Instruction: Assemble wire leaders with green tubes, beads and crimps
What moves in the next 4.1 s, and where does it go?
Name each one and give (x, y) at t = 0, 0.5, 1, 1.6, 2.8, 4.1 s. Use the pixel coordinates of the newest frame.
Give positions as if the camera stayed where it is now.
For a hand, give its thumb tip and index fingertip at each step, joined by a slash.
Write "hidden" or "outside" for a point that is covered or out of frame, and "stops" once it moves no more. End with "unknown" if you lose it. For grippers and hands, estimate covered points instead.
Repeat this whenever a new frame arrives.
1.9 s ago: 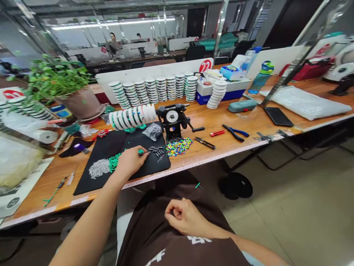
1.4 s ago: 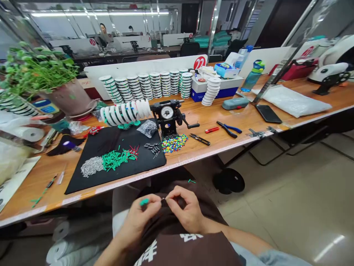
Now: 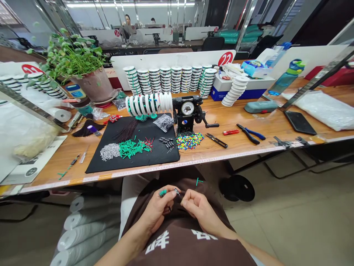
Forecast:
bunch of green tubes: (163, 193) (164, 194) (164, 199) (163, 199) (158, 195) (174, 192)
left hand: (179, 191)/(179, 194) (179, 192)/(179, 195) (180, 197)/(183, 196) (176, 195)/(179, 197) (173, 189)/(172, 197) (179, 192)/(177, 200)
right hand: (181, 200)/(187, 206) (180, 200)/(187, 207) (181, 195)/(177, 198) (183, 196)/(182, 194) (183, 197)/(181, 198) (183, 192)/(182, 197)

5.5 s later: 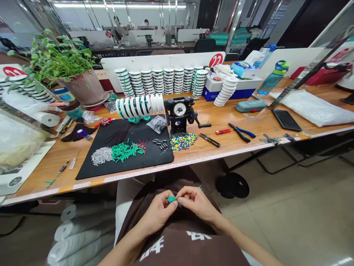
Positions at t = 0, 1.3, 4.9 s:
bunch of green tubes: (171, 199) (158, 190) hidden
left hand: (180, 200)/(173, 205) (173, 191)/(169, 198) unknown
right hand: (176, 200)/(176, 202) (184, 188)/(182, 189) unknown

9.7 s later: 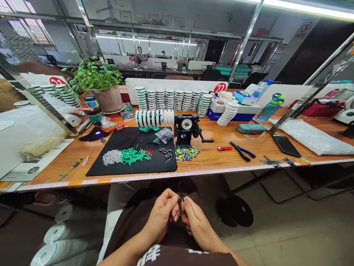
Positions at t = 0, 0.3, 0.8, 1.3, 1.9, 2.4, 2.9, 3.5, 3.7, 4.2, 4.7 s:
left hand: (180, 193)/(176, 202) (182, 196)/(177, 205) (183, 192)/(180, 198) (174, 191)/(176, 194) (121, 140)/(118, 140) (155, 168)/(150, 171) (185, 203)/(179, 203) (180, 198)/(177, 200) (181, 199)/(177, 199) (181, 197)/(176, 196) (181, 197)/(176, 196)
right hand: (184, 199)/(182, 214) (184, 199)/(182, 214) (216, 157)/(215, 162) (177, 195)/(174, 200) (174, 200)/(175, 209) (179, 193)/(177, 197) (178, 193)/(177, 198) (188, 200)/(188, 207) (186, 204)/(186, 209) (186, 207)/(187, 213) (186, 205)/(185, 209)

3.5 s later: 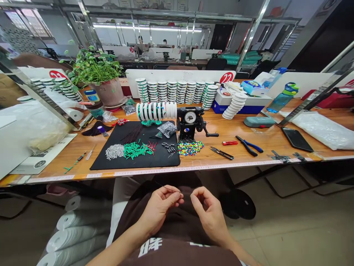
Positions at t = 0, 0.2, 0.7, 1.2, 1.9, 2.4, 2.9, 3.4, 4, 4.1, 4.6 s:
left hand: (183, 193)/(179, 194) (184, 194)/(179, 194) (184, 192)/(179, 190) (183, 192)/(178, 190) (184, 193)/(179, 192) (184, 193)/(179, 192) (186, 195)/(182, 198) (183, 197)/(182, 202) (176, 192)/(176, 195) (177, 194)/(177, 197) (181, 198)/(181, 200)
right hand: (191, 195)/(191, 201) (189, 198)/(189, 203) (189, 202)/(189, 207) (189, 200)/(188, 203) (190, 200)/(189, 205) (189, 200)/(188, 204) (186, 198)/(185, 200) (186, 194)/(181, 192) (185, 198)/(184, 201) (186, 199)/(184, 203) (181, 204)/(178, 204)

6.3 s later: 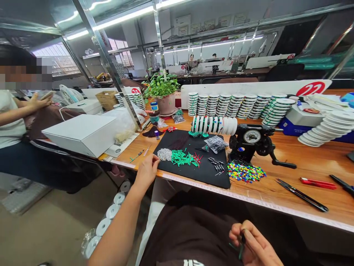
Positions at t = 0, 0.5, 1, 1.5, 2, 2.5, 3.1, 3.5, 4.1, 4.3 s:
wire leader with green tube: (241, 250) (237, 252) (248, 255) (247, 255) (247, 255) (247, 256) (247, 254) (247, 245) (251, 262) (251, 262)
left hand: (160, 160)/(161, 162) (157, 158)/(158, 161) (211, 199)/(208, 198) (214, 199)/(207, 194) (209, 200)/(207, 194) (208, 199)/(206, 193) (211, 204)/(210, 197) (216, 207)/(205, 202) (212, 203)/(203, 201) (211, 203)/(204, 201)
right hand: (245, 231)/(240, 233) (238, 231)/(235, 238) (254, 233)/(250, 243) (251, 233)/(247, 242) (250, 231)/(246, 239) (251, 232)/(247, 240) (252, 230)/(247, 238) (253, 227)/(249, 233) (253, 237)/(250, 245) (254, 237)/(251, 245)

